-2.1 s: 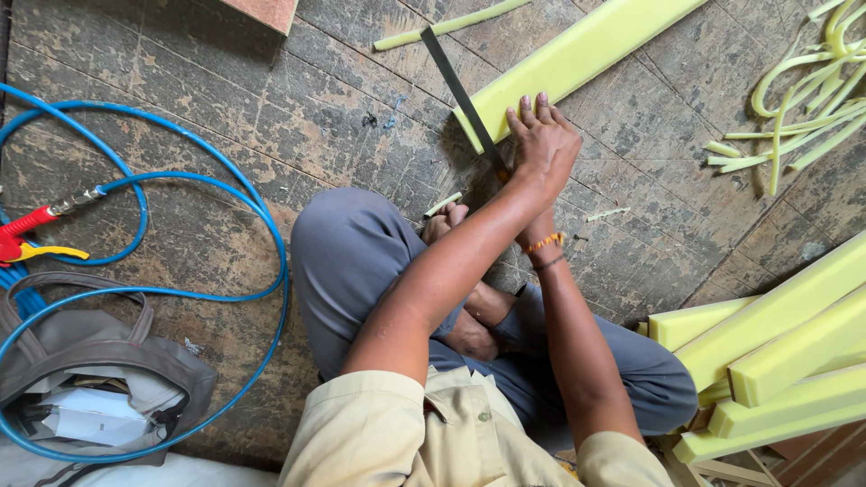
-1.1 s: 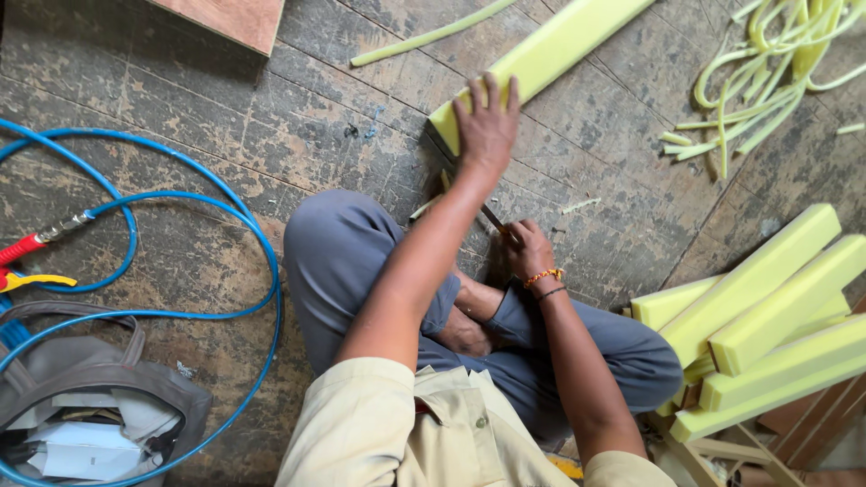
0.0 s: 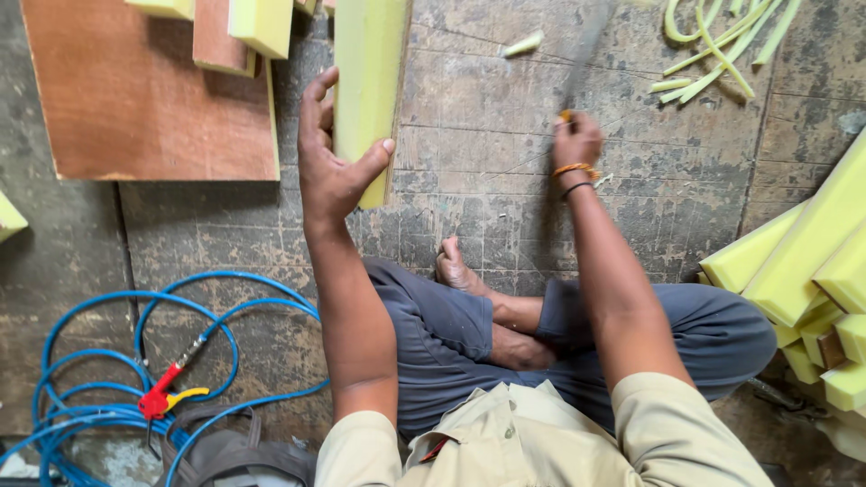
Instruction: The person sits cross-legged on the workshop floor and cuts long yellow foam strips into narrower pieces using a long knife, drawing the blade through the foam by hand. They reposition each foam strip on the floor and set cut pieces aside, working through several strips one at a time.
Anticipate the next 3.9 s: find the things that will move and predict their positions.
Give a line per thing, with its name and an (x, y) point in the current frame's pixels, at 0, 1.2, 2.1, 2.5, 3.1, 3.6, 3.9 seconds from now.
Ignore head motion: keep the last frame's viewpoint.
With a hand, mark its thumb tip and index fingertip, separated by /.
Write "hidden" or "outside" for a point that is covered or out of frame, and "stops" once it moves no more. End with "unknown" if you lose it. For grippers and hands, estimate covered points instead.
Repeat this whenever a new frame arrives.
long knife with orange handle: (585, 65) (551, 135) (551, 135) (551, 135) (544, 132) (578, 129) (622, 121)
yellow foam strip with plywood backing: (369, 81) (682, 143) outside (852, 337) stops
yellow foam strip with plywood backing: (261, 23) (261, 23) (261, 23) (261, 23) outside outside (437, 1)
left hand: (389, 144)/(335, 67) (553, 250)/(557, 175) (455, 193)/(442, 144) (321, 63)/(271, 38) outside outside (381, 145)/(380, 146)
right hand: (556, 118)/(561, 116) (630, 203)/(609, 180) (857, 305)/outside (605, 224)/(620, 203) (544, 194)/(569, 188) (547, 184)/(556, 182) (564, 174)/(572, 174)

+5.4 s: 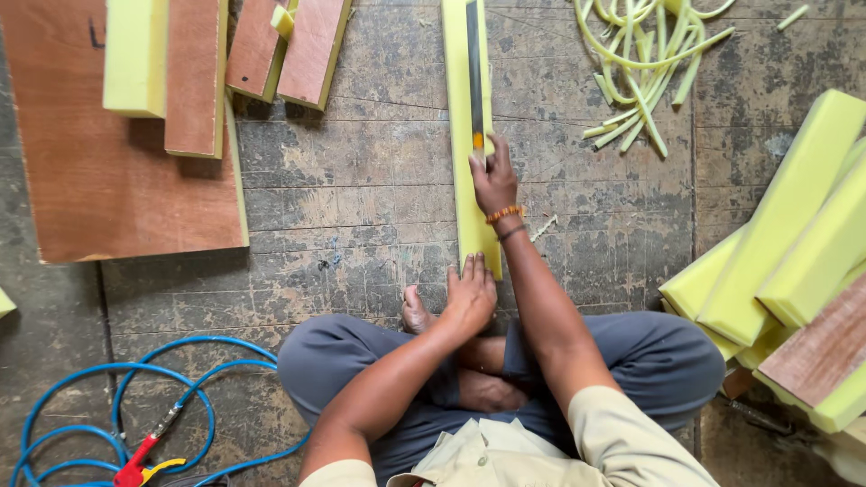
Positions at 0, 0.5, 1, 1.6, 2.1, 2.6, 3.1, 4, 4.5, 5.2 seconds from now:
long knife with orange handle: (475, 78) (456, 28) (458, 20) (457, 30) (454, 31) (451, 44) (450, 72) (449, 66) (451, 106) (449, 96)
yellow foam strip with plywood backing: (470, 129) (475, 145) (476, 145) (476, 145) (477, 138) (474, 133) (480, 127) (475, 107) (477, 109) (464, 104)
left hand: (485, 295)/(484, 268) (489, 300)/(486, 279) (491, 303)/(488, 284) (495, 302)/(491, 282) (493, 296)/(490, 271) (503, 298)/(496, 276) (506, 296)/(498, 271) (492, 265)/(494, 237) (496, 268)/(494, 249) (464, 213)/(465, 208)
right hand: (471, 156)/(486, 134) (456, 64)/(463, 34) (455, 51)/(464, 23) (459, 67)/(468, 41) (461, 72)/(469, 47) (465, 95)/(472, 68) (469, 121)/(474, 98) (465, 110)/(472, 86) (471, 164)/(478, 138) (467, 150)/(477, 123)

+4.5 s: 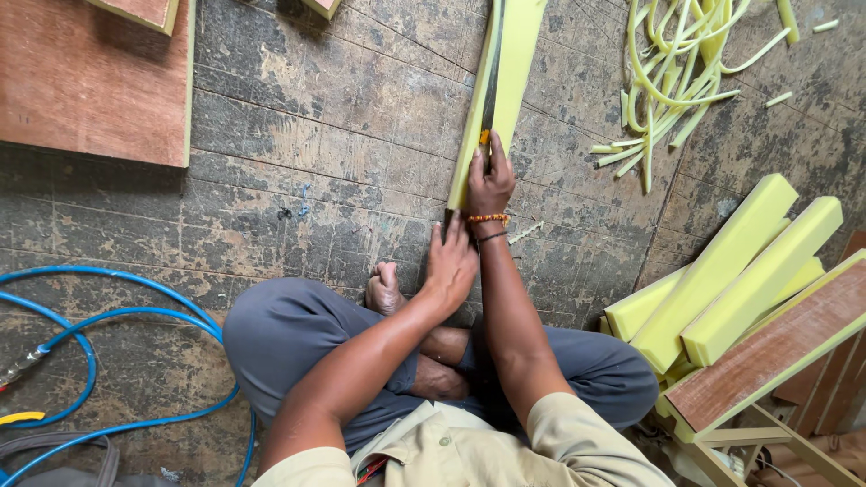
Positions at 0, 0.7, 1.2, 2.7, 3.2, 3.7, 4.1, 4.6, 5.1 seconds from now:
long knife with orange handle: (491, 81) (495, 68) (489, 102) (469, 191) (465, 217) (461, 263) (463, 234) (468, 259) (467, 299)
yellow foam strip with plywood backing: (503, 88) (498, 83) (496, 98) (491, 135) (489, 154) (495, 159) (503, 183) stops
long thin yellow foam offcut: hidden hidden (466, 122) (466, 122) (466, 122) (466, 122) (458, 120) (457, 133) (439, 133)
left hand: (465, 257)/(466, 236) (451, 195)/(454, 189) (450, 195)/(454, 189) (448, 195)/(452, 188) (451, 191)/(450, 186) (450, 192)/(449, 188) (454, 181)/(447, 185) (453, 196)/(440, 205) (431, 183)/(429, 186)
right hand: (478, 147)/(495, 122) (480, 130)/(500, 104) (475, 161)/(493, 136) (457, 255)/(474, 232) (457, 293)/(471, 269) (459, 334)/(469, 313) (466, 307)/(476, 285) (473, 330)/(481, 308) (480, 368)/(488, 346)

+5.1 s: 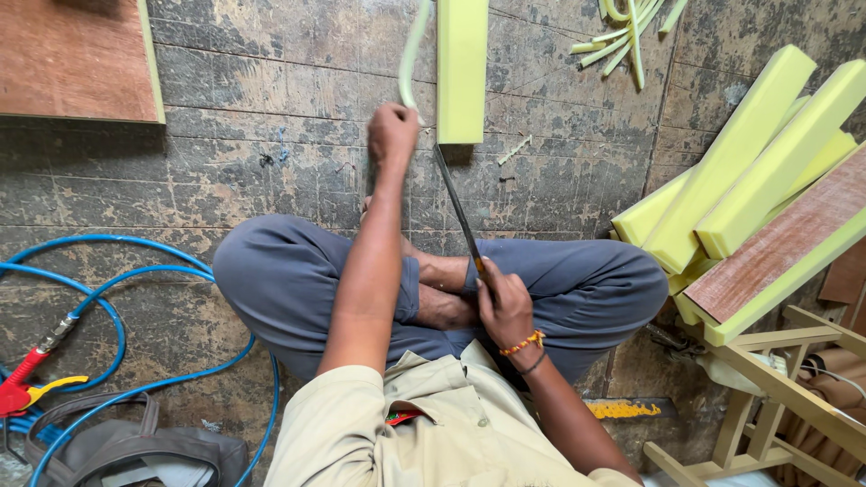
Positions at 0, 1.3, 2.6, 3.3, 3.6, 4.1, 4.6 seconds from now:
long knife with orange handle: (459, 214) (412, 95) (349, 80) (371, 97) (366, 95) (409, 158) (476, 175)
yellow foam strip with plywood backing: (461, 68) (461, 68) outside outside outside outside outside
long thin yellow foam offcut: (410, 57) outside stops
left hand: (411, 112)/(411, 116) (418, 141)/(405, 119) (467, 134)/(412, 89) (466, 132)/(413, 90) (469, 135)/(416, 92) (452, 137)/(411, 86) (391, 121)/(379, 127)
right hand: (482, 282)/(486, 257) (436, 183)/(438, 167) (418, 155)/(415, 132) (436, 169)/(437, 156) (432, 164)/(432, 146) (458, 207)/(464, 203) (526, 209)/(535, 205)

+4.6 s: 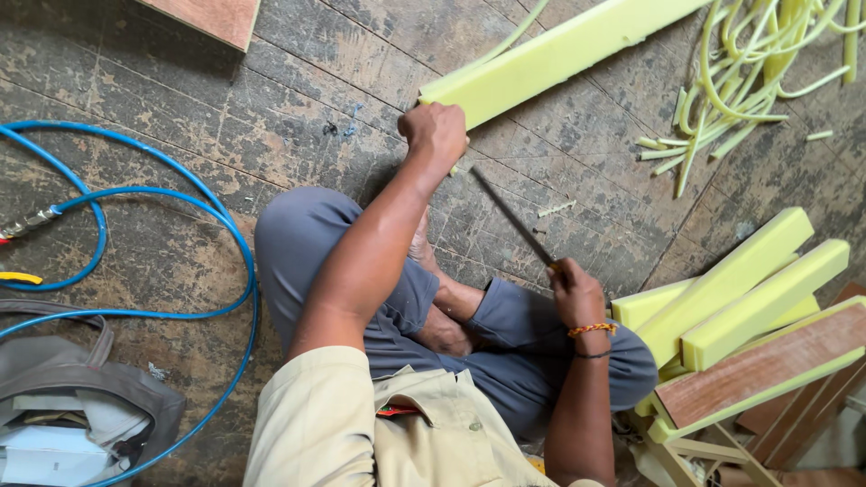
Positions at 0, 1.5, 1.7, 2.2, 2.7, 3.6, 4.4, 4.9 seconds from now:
long knife with orange handle: (513, 219) (582, 254) (501, 247) (438, 154) (536, 124) (720, 186) (583, 100) (598, 155)
yellow foam strip with plywood backing: (568, 50) (518, 45) (502, 23) outside outside (548, 117) (490, 64) (539, 123)
left hand: (454, 138)/(441, 139) (475, 72)/(472, 30) (469, 52)/(468, 3) (419, 17)/outside (431, 20)/outside (437, 30)/outside outside (490, 101)/(471, 56)
right hand: (548, 269)/(557, 268) (578, 259)/(580, 256) (547, 272)/(546, 262) (495, 195)/(490, 192) (566, 177)/(564, 181) (679, 215)/(680, 218) (556, 172)/(562, 170) (569, 205)/(575, 209)

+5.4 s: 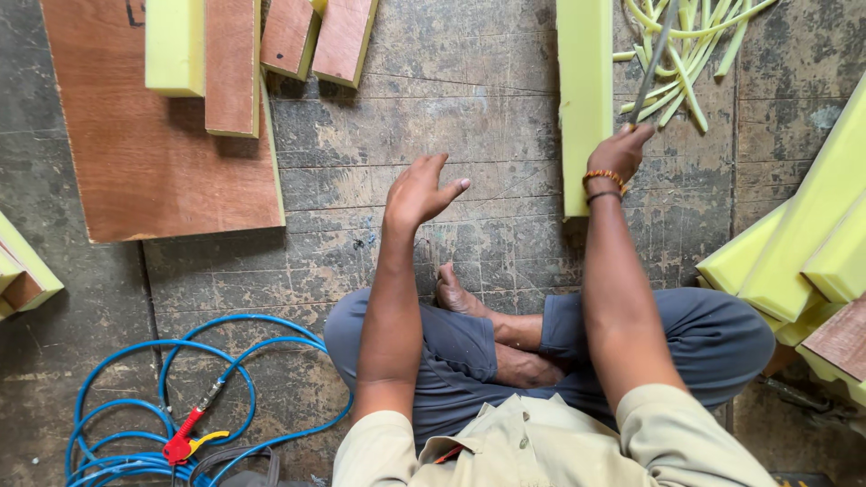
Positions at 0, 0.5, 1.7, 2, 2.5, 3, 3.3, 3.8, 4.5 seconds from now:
long knife with orange handle: (655, 61) (540, 115) (522, 35) (512, 29) (512, 16) (512, 39) (512, 23) (513, 8) (511, 61)
yellow foam strip with plywood backing: (586, 97) (462, 111) (510, 135) (510, 141) (508, 142) (508, 148) (511, 142) (523, 124) (530, 113)
left hand: (468, 183)/(442, 151) (498, 198)/(468, 155) (498, 241)/(504, 199) (500, 237)/(506, 201) (499, 242)/(504, 204) (502, 241)/(507, 204) (504, 238)/(509, 201) (514, 234)/(517, 200) (517, 238)/(517, 211)
right hand: (628, 124)/(637, 125) (538, 174)/(541, 177) (513, 77)/(529, 46) (507, 51)/(520, 20) (503, 22)/outside (507, 70)/(519, 40) (508, 44)/(518, 11) (511, 48)/(521, 16) (513, 121)/(521, 91)

